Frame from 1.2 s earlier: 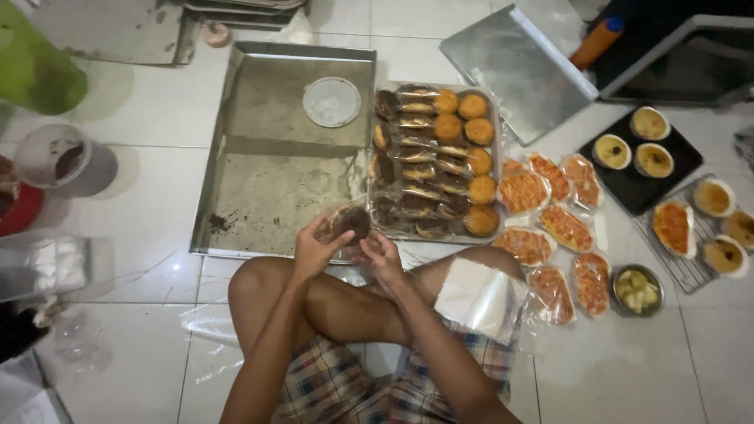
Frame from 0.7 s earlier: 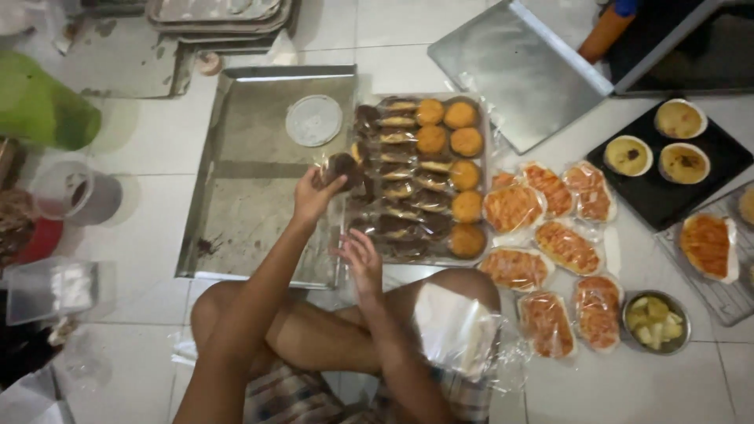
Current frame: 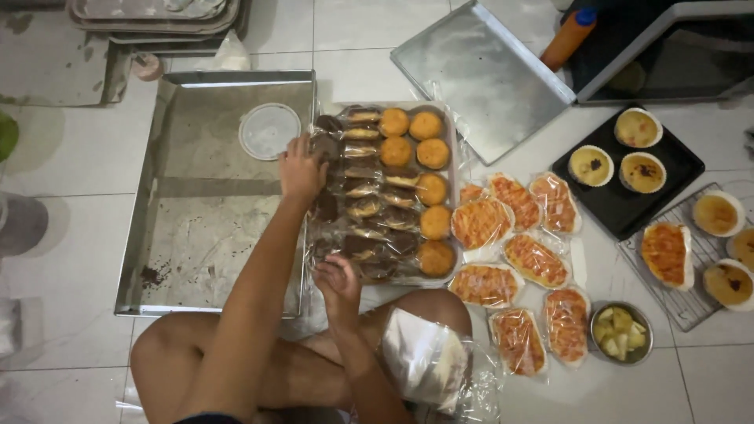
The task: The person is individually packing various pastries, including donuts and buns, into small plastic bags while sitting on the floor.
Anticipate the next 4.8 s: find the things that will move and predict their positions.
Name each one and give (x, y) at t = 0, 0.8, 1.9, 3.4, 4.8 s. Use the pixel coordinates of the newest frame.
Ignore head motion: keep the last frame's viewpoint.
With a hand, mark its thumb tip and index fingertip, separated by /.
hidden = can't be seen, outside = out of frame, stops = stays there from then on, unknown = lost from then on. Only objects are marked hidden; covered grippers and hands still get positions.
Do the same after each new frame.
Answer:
round golden bun: (435, 258) (435, 258) (435, 258) (423, 256) (268, 274)
left hand: (327, 165)/(321, 154) (356, 190)/(346, 169) (334, 316)/(343, 310) (335, 300)/(340, 291) (281, 288)/(276, 257)
right hand: (312, 277)/(328, 257) (323, 281)/(323, 275) (468, 233)/(460, 223) (418, 261)/(429, 244) (427, 236)/(444, 205)

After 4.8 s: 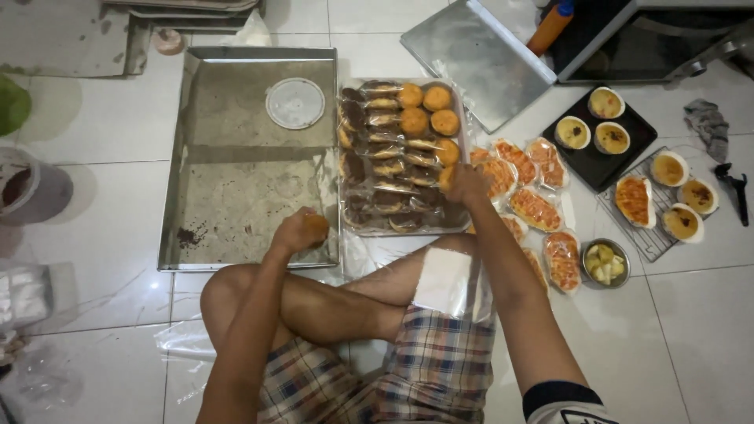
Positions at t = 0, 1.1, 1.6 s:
round golden bun: (312, 228) (299, 224) (293, 224)
round golden bun: (449, 179) (454, 176) (409, 168)
left hand: (326, 240)/(317, 214) (307, 230)/(289, 208) (297, 222)/(295, 217)
right hand: (446, 196)/(458, 169) (450, 184)/(460, 167) (413, 158)/(406, 154)

